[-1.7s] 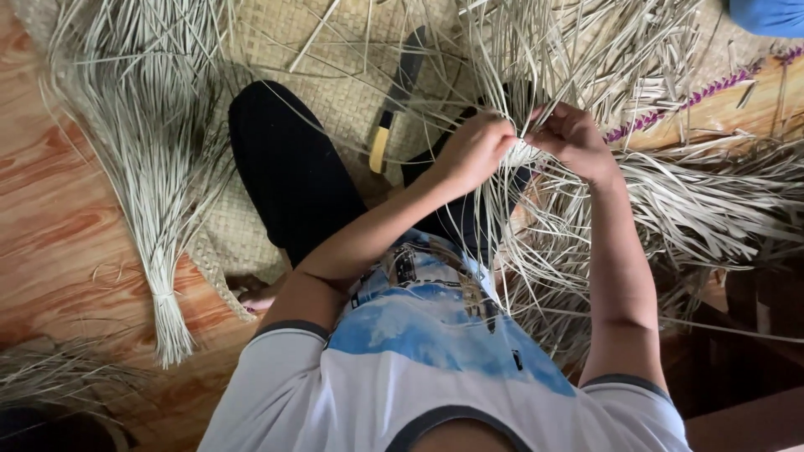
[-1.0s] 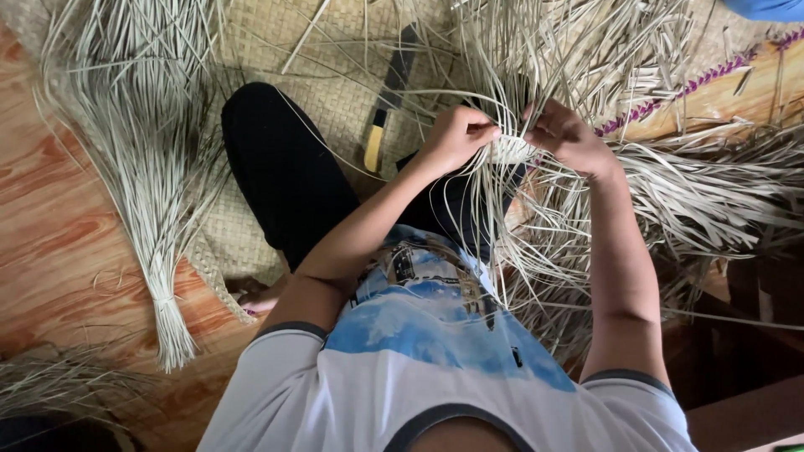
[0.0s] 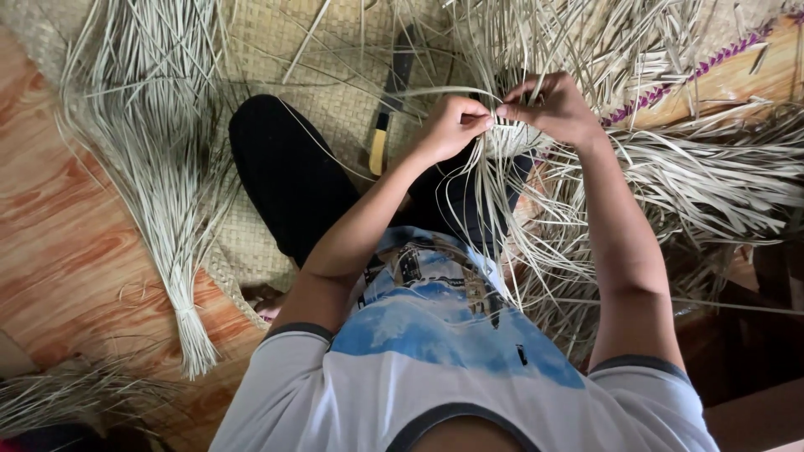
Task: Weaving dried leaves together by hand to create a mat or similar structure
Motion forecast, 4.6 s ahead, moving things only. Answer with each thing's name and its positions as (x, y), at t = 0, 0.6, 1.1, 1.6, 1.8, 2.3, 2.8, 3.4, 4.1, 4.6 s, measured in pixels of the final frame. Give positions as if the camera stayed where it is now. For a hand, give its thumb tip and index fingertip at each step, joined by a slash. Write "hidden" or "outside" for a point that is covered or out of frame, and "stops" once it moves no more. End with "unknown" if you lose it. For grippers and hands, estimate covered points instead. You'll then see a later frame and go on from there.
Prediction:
right hand: (501, 111)/(504, 105) (515, 85)/(515, 71) (527, 103)/(532, 93) (484, 115)/(493, 114) (487, 112)/(500, 112) (500, 111)/(507, 100) (496, 121)/(505, 116) (503, 130)/(511, 129) (520, 116)/(522, 96) (515, 133)/(527, 101)

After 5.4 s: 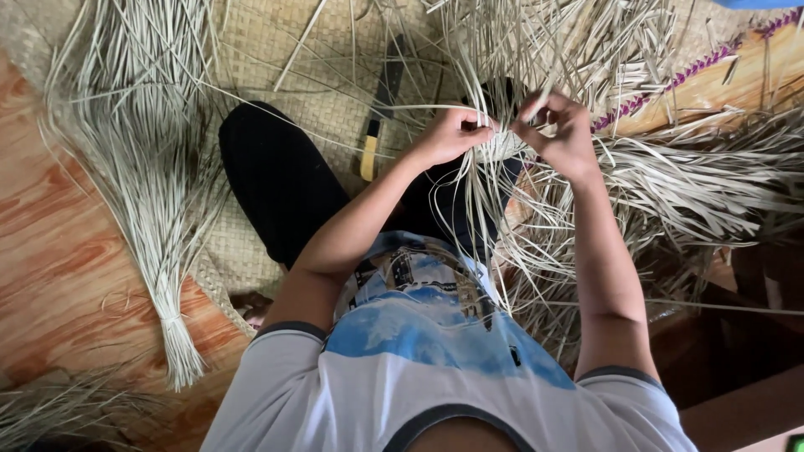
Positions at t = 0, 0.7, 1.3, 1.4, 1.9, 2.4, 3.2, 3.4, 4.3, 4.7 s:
left hand: (493, 138)/(493, 139) (499, 142)/(485, 146) (496, 130)/(491, 141) (497, 131)/(493, 142) (498, 133)/(492, 143) (498, 133)/(490, 144) (502, 134)/(490, 142) (497, 124)/(486, 139) (503, 125)/(484, 145) (506, 127)/(488, 141)
right hand: (511, 129)/(519, 121) (502, 122)/(504, 113) (505, 158)/(508, 156) (500, 154)/(502, 159) (493, 152)/(503, 154) (498, 159)/(505, 158) (510, 119)/(515, 96) (507, 139)/(511, 123) (499, 152)/(510, 170) (520, 137)/(514, 147)

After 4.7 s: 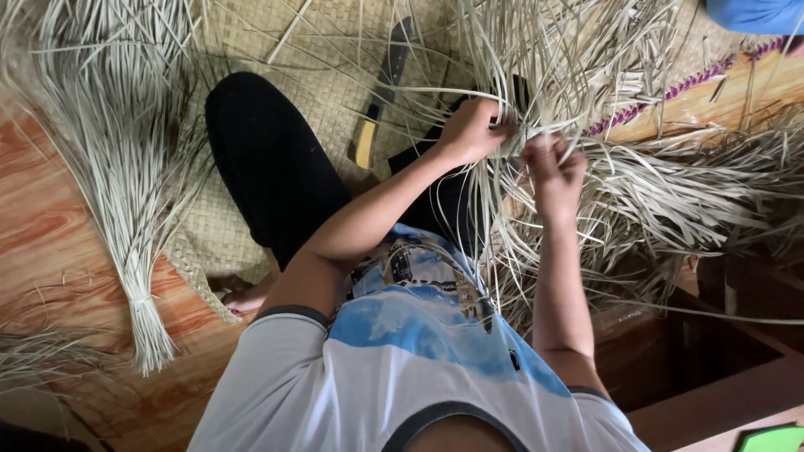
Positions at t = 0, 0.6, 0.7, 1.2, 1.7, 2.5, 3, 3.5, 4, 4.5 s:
right hand: (536, 136)/(528, 145) (512, 123)/(518, 115) (521, 126)/(524, 128) (513, 143)/(511, 143) (524, 142)/(522, 141) (519, 134)/(519, 138) (517, 138)/(523, 136) (511, 142)/(515, 137) (542, 142)/(544, 153) (505, 149)/(513, 153)

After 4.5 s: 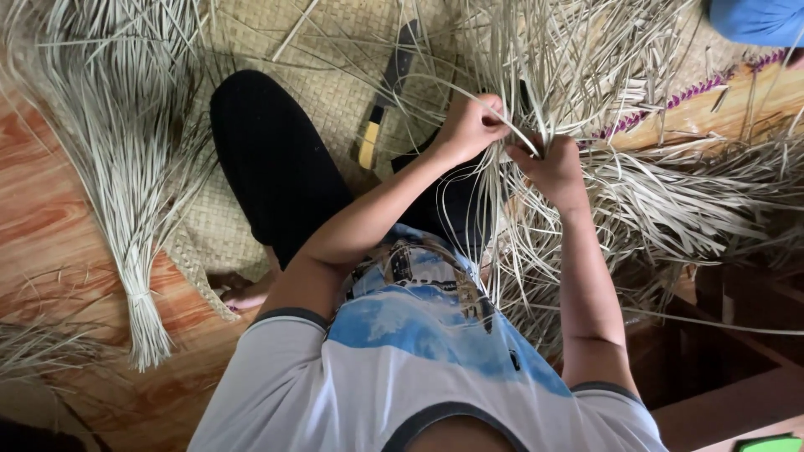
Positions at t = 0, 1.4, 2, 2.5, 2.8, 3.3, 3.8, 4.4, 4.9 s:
left hand: (512, 131)/(503, 124) (513, 118)/(512, 106) (505, 127)/(515, 123) (510, 131)/(518, 133) (510, 130)/(516, 126) (507, 128)/(512, 126) (506, 132)/(508, 132) (513, 139)/(507, 141) (510, 139)/(510, 139)
right hand: (508, 152)/(516, 157) (537, 143)/(533, 138) (502, 138)/(520, 153) (523, 119)/(538, 112) (519, 138)/(531, 130) (510, 145)/(519, 128) (517, 136)/(525, 129) (520, 129)/(527, 124) (521, 143)/(526, 122)

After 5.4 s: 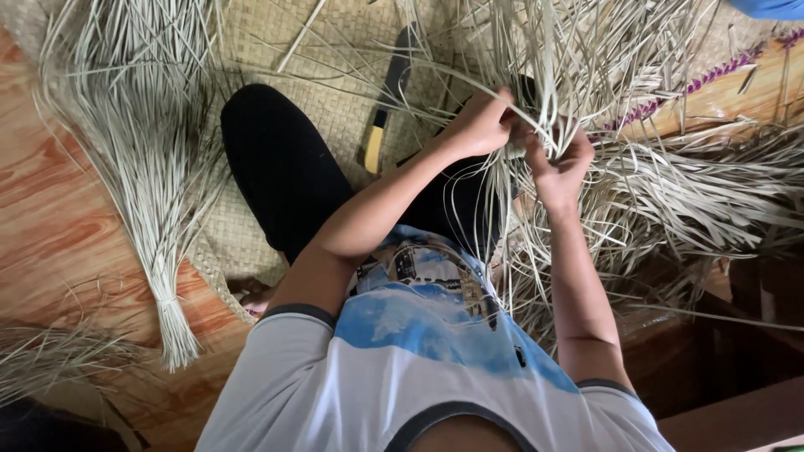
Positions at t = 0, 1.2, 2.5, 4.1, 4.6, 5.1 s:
partly woven dried leaf piece: (518, 149) (522, 151) (534, 152) (496, 163) (506, 132) (508, 137)
left hand: (508, 120)/(509, 112) (523, 110)/(558, 82) (525, 22)/(521, 44) unknown
right hand: (531, 143)/(537, 129) (521, 149)/(532, 128) (535, 177)/(540, 178) (526, 222)/(535, 226) (504, 184)/(505, 190) (523, 217)/(522, 219)

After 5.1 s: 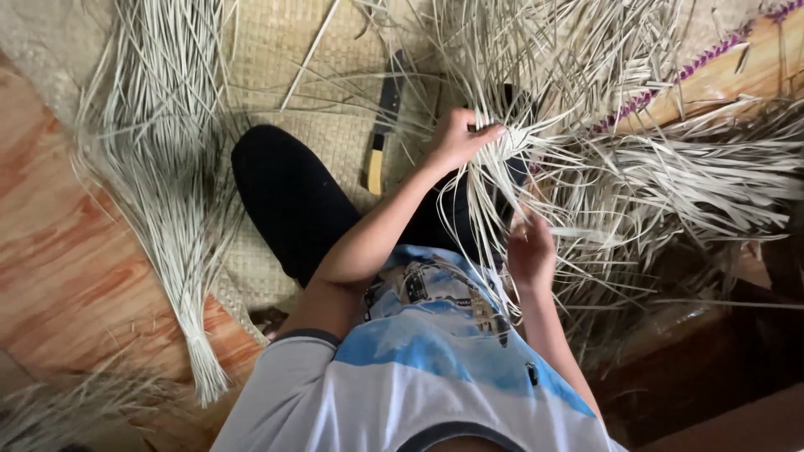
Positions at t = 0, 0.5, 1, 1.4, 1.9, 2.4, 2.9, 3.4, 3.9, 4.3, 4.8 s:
left hand: (501, 131)/(482, 143) (504, 133)/(479, 156) (499, 147)/(491, 138) (501, 132)/(492, 147) (500, 133)/(498, 133) (501, 129)/(492, 116) (500, 134)/(488, 103) (500, 132)/(489, 95) (506, 132)/(498, 98) stops
right hand: (534, 217)/(534, 220) (582, 281)/(569, 291) (506, 146)/(505, 149) (515, 142)/(512, 145) (510, 144)/(516, 140) (506, 131)/(502, 126) (505, 121)/(508, 114) (510, 128)/(506, 123) (507, 126)/(500, 119) (508, 138)/(509, 128) (513, 129)/(513, 129)

